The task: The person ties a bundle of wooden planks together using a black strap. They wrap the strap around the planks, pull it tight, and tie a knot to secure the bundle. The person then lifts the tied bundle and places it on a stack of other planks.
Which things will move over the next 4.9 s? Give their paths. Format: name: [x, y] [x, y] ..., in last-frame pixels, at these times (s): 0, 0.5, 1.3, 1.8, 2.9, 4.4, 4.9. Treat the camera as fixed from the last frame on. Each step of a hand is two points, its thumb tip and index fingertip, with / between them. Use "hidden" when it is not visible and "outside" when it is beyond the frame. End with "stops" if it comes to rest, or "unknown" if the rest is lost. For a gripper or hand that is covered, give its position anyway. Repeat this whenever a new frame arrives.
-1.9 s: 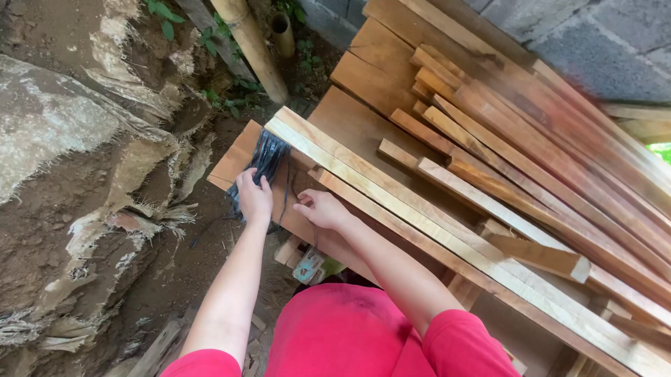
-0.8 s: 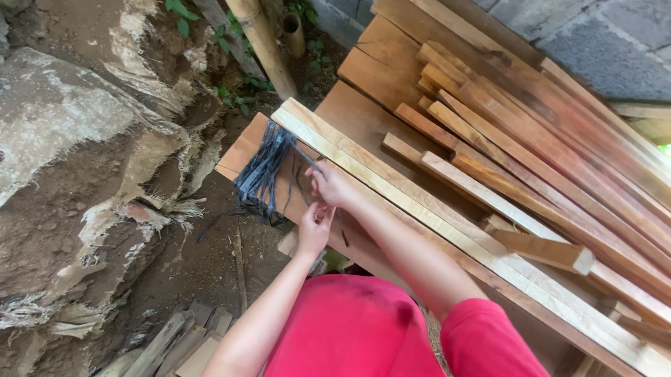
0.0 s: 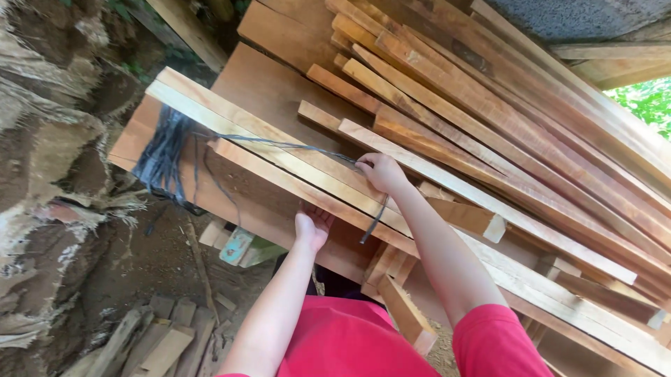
black plastic strap: [304, 147] [287, 141] [339, 195] [350, 226] [348, 199] [371, 186] [361, 173]
left hand: [298, 201]/[316, 198] [311, 203]/[331, 199] [314, 219]/[328, 222] [341, 239]/[345, 257] [351, 170]/[357, 185] [387, 185]/[382, 194] [365, 170]/[365, 192]
right hand: [358, 166]/[357, 164] [378, 193]/[377, 197] [365, 175]/[365, 174] [385, 211]/[374, 195] [365, 193]/[362, 189] [377, 157]/[372, 155] [365, 188]/[360, 182]

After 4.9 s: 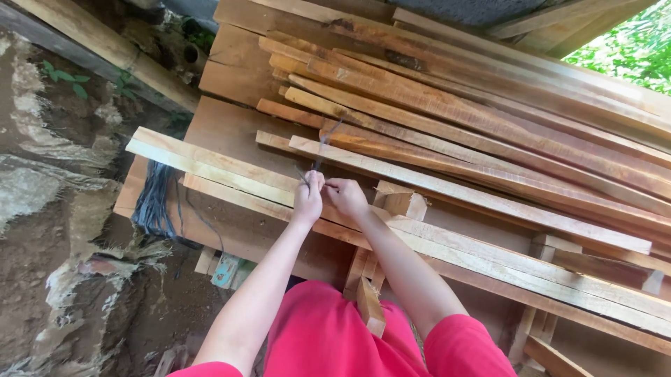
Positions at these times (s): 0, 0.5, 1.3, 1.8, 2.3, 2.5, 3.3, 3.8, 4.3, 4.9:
black plastic strap: [317, 176] [313, 172] [320, 202] [321, 204] [317, 203] [317, 204] [316, 204] [325, 191] [316, 206] [322, 201]
left hand: [313, 171]/[320, 191] [332, 157]/[336, 184] [352, 158]/[346, 175] [318, 195]/[314, 197] [323, 190]/[321, 189] [323, 192]/[323, 192] [322, 190]/[322, 190] [322, 198]/[318, 213] [323, 162]/[327, 173] [315, 217]/[312, 237]
right hand: [328, 189]/[323, 185] [329, 187]/[328, 188] [328, 187]/[328, 193] [326, 182]/[326, 190] [324, 192]/[322, 178] [326, 194]/[325, 191] [336, 184]/[337, 196] [336, 161]/[343, 170] [334, 185]/[338, 186] [330, 161]/[329, 181]

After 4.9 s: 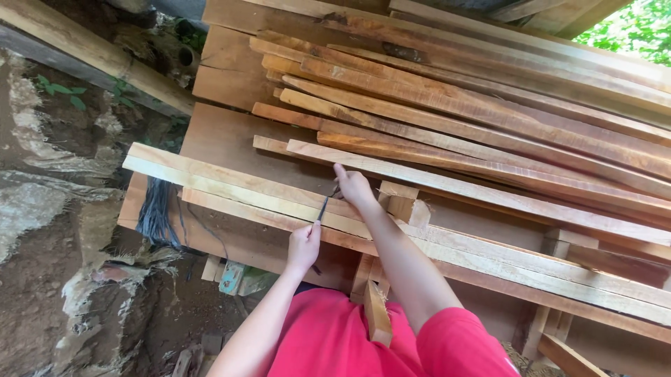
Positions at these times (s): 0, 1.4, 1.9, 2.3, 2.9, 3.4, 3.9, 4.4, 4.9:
left hand: [318, 224]/[316, 245] [320, 226]/[318, 246] [322, 201]/[325, 219] [323, 231]/[322, 251] stops
right hand: [330, 166]/[331, 185] [325, 189]/[320, 192] [332, 179]/[327, 183] [332, 180]/[329, 184] [325, 197]/[317, 193] [330, 196]/[336, 208] [325, 200]/[329, 196] [328, 195]/[338, 180] [325, 164]/[332, 168]

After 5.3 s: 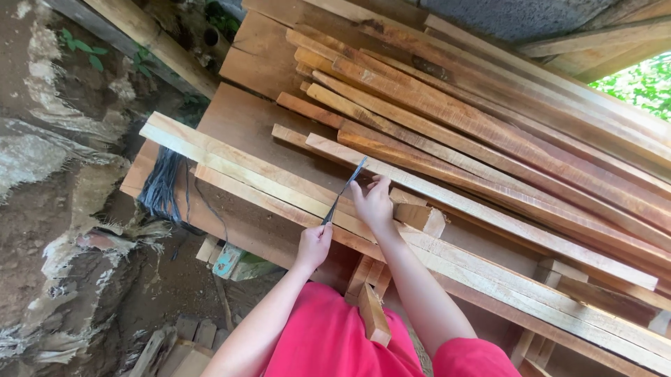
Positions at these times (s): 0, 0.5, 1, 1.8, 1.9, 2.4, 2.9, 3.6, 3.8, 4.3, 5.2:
black plastic strap: [331, 212] [331, 210] [330, 210] [339, 185] [332, 202] [330, 209] stops
left hand: [329, 226]/[324, 247] [330, 225]/[325, 246] [330, 224]/[324, 245] [342, 179]/[342, 196] [327, 211]/[324, 230] [320, 216]/[319, 230] [354, 143]/[339, 149] [322, 193]/[321, 193] [333, 194]/[328, 188] [334, 193]/[333, 190] [334, 192]/[333, 191]
right hand: [354, 184]/[375, 180] [352, 166]/[357, 158] [337, 190]/[342, 199] [342, 191]/[336, 190] [339, 190]/[336, 189] [337, 187]/[336, 184] [333, 188]/[334, 192] [336, 187]/[334, 188] [338, 187]/[335, 190] [337, 194]/[335, 186] [334, 200]/[338, 198]

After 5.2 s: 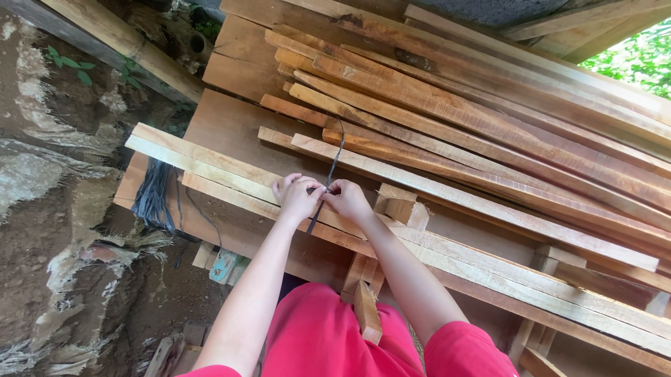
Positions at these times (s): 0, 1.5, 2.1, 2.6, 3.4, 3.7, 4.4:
left hand: [322, 192]/[322, 191] [318, 180]/[315, 183] [317, 179]/[314, 182] [317, 177]/[313, 180] stops
right hand: [324, 199]/[328, 197] [339, 193]/[335, 194] [334, 192]/[331, 199] [329, 193]/[326, 201] [329, 205]/[329, 211] [330, 207]/[333, 213] [332, 200]/[338, 186]

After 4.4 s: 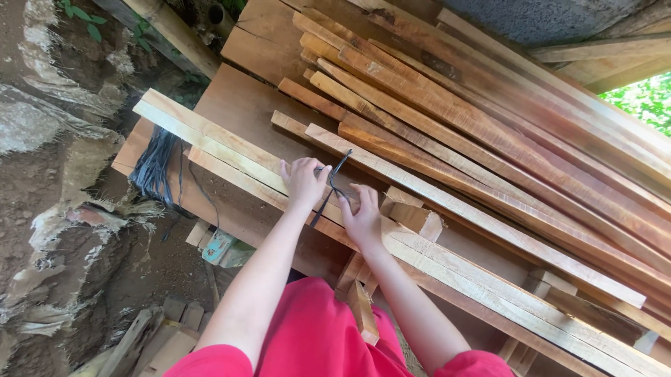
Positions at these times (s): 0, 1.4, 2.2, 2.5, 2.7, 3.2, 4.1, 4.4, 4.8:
black plastic strap: [328, 193] [311, 191] stops
black plastic strap: hidden hidden hidden hidden [165, 165] [186, 154] [417, 326] [440, 343] [462, 343]
left hand: [329, 168]/[322, 171] [245, 195]/[241, 182] [154, 175]/[151, 165] [149, 168]/[147, 168] [159, 181]/[159, 180] [193, 188]/[199, 188] [401, 267]/[402, 259] [431, 283]/[428, 271] [458, 285]/[449, 271]
right hand: [341, 200]/[349, 186] [275, 204]/[283, 180] [152, 191]/[156, 185] [152, 183]/[158, 180] [165, 173]/[179, 168] [203, 170]/[203, 171] [431, 295]/[419, 283] [463, 321]/[452, 304] [483, 322]/[474, 306]

